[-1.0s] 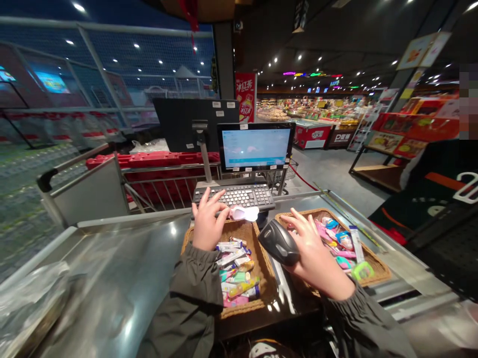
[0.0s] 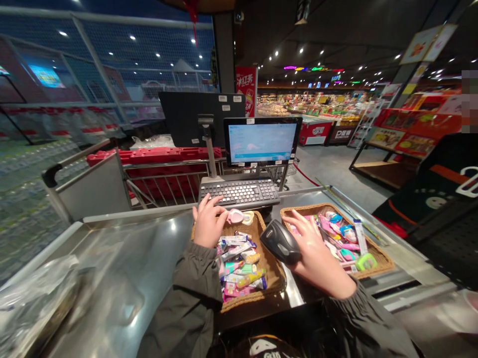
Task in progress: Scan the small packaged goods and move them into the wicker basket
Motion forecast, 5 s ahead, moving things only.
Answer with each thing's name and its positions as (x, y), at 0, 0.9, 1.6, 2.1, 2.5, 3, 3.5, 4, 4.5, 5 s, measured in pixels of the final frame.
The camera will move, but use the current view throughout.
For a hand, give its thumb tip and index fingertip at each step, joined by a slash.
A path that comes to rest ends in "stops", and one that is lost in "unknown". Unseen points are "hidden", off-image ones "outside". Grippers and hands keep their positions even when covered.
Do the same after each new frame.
black barcode scanner: (281, 242) (302, 250) (399, 262) (391, 245) (385, 244) (343, 236) (291, 244) (273, 248) (274, 251) (267, 254)
round pink candy pack: (237, 216) hidden (237, 245) stops
flat pink candy pouch: hidden hidden hidden hidden (315, 211) (297, 196) (260, 196) (246, 196) (242, 206) (221, 230)
left hand: (226, 212)/(228, 219) (261, 215)/(259, 211) (335, 215)/(334, 214) (324, 221)/(323, 223) (321, 209)/(321, 213) (293, 195)/(292, 201) (245, 200)/(246, 208) (226, 203)/(229, 210) (223, 210)/(226, 216) (208, 231)/(212, 236)
right hand: (289, 252)/(279, 234) (308, 260)/(301, 236) (401, 272)/(395, 247) (392, 256)/(389, 236) (385, 252)/(381, 233) (347, 245)/(342, 224) (299, 253)/(289, 230) (284, 259)/(273, 241) (284, 262)/(273, 241) (276, 267)/(264, 245)

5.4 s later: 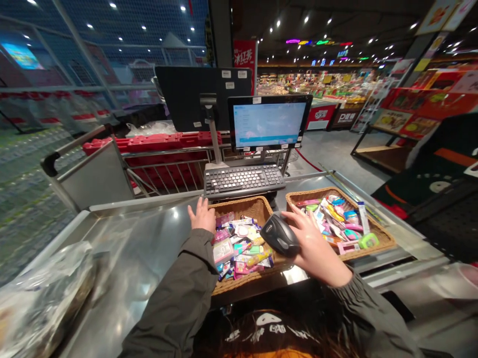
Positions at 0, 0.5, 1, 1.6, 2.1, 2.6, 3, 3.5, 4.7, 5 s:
black barcode scanner: (280, 235) (330, 227) (391, 226) (402, 226) (395, 222) (365, 222) (333, 222) (310, 225) (299, 234) (298, 235)
orange candy tube: (335, 237) (335, 237) (335, 237) (335, 237) (339, 219) (320, 190) (300, 189) (281, 191) (252, 226) (261, 246)
left hand: (213, 216)/(217, 214) (272, 209)/(273, 205) (324, 222)/(323, 218) (323, 235)/(322, 230) (327, 219)/(329, 215) (305, 194)/(307, 189) (285, 195)/(286, 190) (266, 197)/(267, 192) (242, 231)/(243, 226) (251, 247)/(254, 241)
right hand: (288, 247)/(278, 227) (334, 238)/(329, 217) (392, 239)/(389, 220) (403, 239)/(401, 222) (393, 233)/(392, 216) (367, 233)/(362, 212) (339, 232)/(330, 211) (317, 234)/(308, 214) (305, 244)/(297, 226) (305, 248)/(295, 229)

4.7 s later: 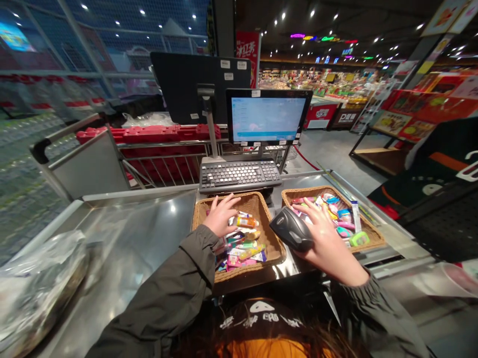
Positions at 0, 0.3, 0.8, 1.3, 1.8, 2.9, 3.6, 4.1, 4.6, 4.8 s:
black barcode scanner: (291, 230) (289, 231) (316, 230) (386, 233) (392, 227) (358, 215) (299, 215) (276, 215) stops
orange candy tube: (245, 222) (254, 241) hidden hidden hidden hidden (261, 240) stops
white and purple candy stick pack: hidden hidden hidden hidden hidden (297, 187) (258, 188) (245, 192) (241, 195) (240, 199)
left hand: (235, 226)/(237, 221) (244, 242)/(247, 236) (270, 227)/(275, 213) (311, 228)/(313, 217) (312, 207)/(307, 206) (290, 186)/(285, 191) (244, 190)/(241, 197) (229, 195)/(227, 202) (226, 197)/(224, 203) (225, 202)/(224, 207)
right hand: (295, 240)/(289, 222) (295, 244)/(287, 225) (320, 243)/(315, 222) (386, 247)/(383, 225) (393, 240)/(389, 222) (361, 225)/(356, 207) (305, 225)/(298, 207) (286, 227)/(277, 212) (286, 228)/(277, 213) (286, 230)/(277, 215)

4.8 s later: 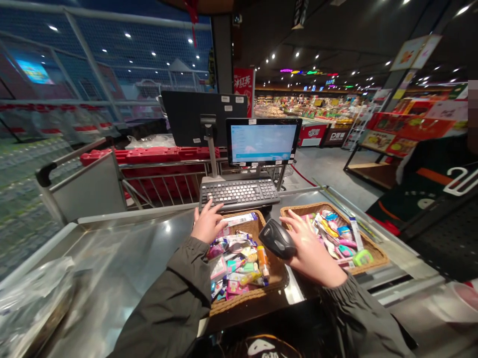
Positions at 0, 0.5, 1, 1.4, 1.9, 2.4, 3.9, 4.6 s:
black barcode scanner: (277, 239) (270, 244) (270, 247) (338, 244) (381, 242) (369, 233) (319, 229) (291, 235)
white and purple candy stick pack: (240, 219) (228, 231) (227, 237) stops
yellow and brown candy box: hidden hidden hidden hidden hidden hidden (292, 203) (263, 207)
left hand: (226, 222)/(224, 227) (217, 230)/(217, 233) (225, 223)/(226, 219) (270, 227)/(270, 224) (318, 229)/(313, 224) (320, 224)/(319, 223) (278, 210)/(278, 206) (250, 216)/(248, 212)
right hand: (287, 251)/(277, 235) (278, 257)/(269, 239) (276, 260)/(269, 240) (337, 257)/(335, 233) (382, 252)/(377, 232) (372, 242)/(367, 223) (326, 238)/(319, 221) (299, 244)/(290, 228)

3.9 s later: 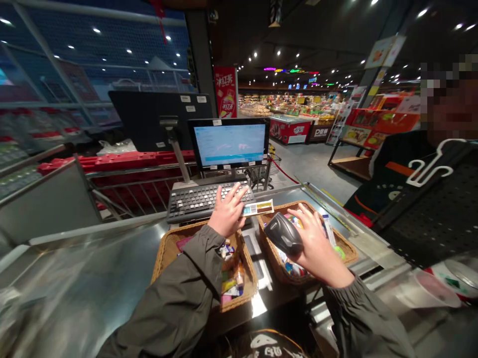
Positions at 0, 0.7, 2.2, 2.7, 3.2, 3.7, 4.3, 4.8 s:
black barcode scanner: (283, 235) (252, 244) (241, 259) (256, 254) (331, 241) (356, 241) (350, 234) (335, 232)
yellow and brown candy box: (258, 208) (229, 213) (211, 285) stops
pale pink and yellow candy pack: hidden hidden hidden hidden hidden hidden (308, 215) (296, 198)
left hand: (244, 217)/(244, 212) (211, 226)/(210, 222) (189, 303)/(192, 287) (203, 282)/(204, 267) (275, 244)/(276, 232) (310, 228)/(310, 216) (308, 223)/(305, 218) (285, 203)/(285, 193)
right hand: (290, 244)/(283, 226) (259, 254)/(251, 237) (248, 272)/(240, 253) (262, 268)/(255, 245) (331, 255)/(328, 234) (359, 253)/(355, 238) (350, 243)/(348, 230) (336, 240)/(332, 223)

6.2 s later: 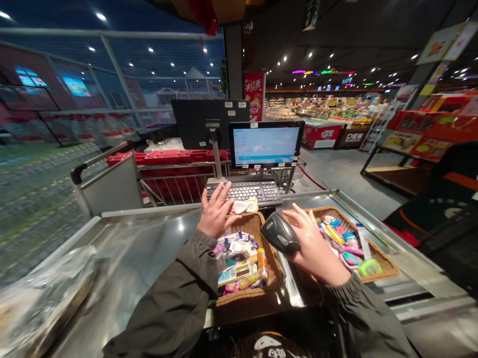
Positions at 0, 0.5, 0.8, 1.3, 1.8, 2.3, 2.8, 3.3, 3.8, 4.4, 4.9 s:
black barcode scanner: (280, 233) (277, 233) (278, 236) (293, 234) (357, 248) (437, 283) (434, 275) (379, 255) (320, 246) (305, 247) (290, 246)
pale pink and yellow candy pack: (246, 206) (244, 211) (248, 223) (249, 228) (249, 233) (250, 237) stops
slim pink candy pack: hidden hidden hidden hidden hidden hidden (358, 227) (335, 214) (290, 209) (273, 211) (250, 219)
left hand: (238, 213)/(235, 203) (237, 218)/(233, 213) (243, 229)/(240, 225) (255, 233)/(260, 223) (313, 237)/(317, 222) (355, 246)/(352, 242) (352, 236)/(352, 239) (325, 214)/(322, 214) (282, 210)/(280, 210) (264, 214)/(263, 213) (242, 222)/(241, 222)
right hand: (287, 245)/(279, 228) (282, 247)/(278, 231) (284, 247)/(279, 231) (299, 246)/(294, 224) (358, 259)/(356, 236) (440, 301)/(435, 278) (438, 292)/(433, 271) (382, 267)/(377, 244) (328, 255)/(319, 234) (312, 259)/(302, 238) (297, 259)/(290, 236)

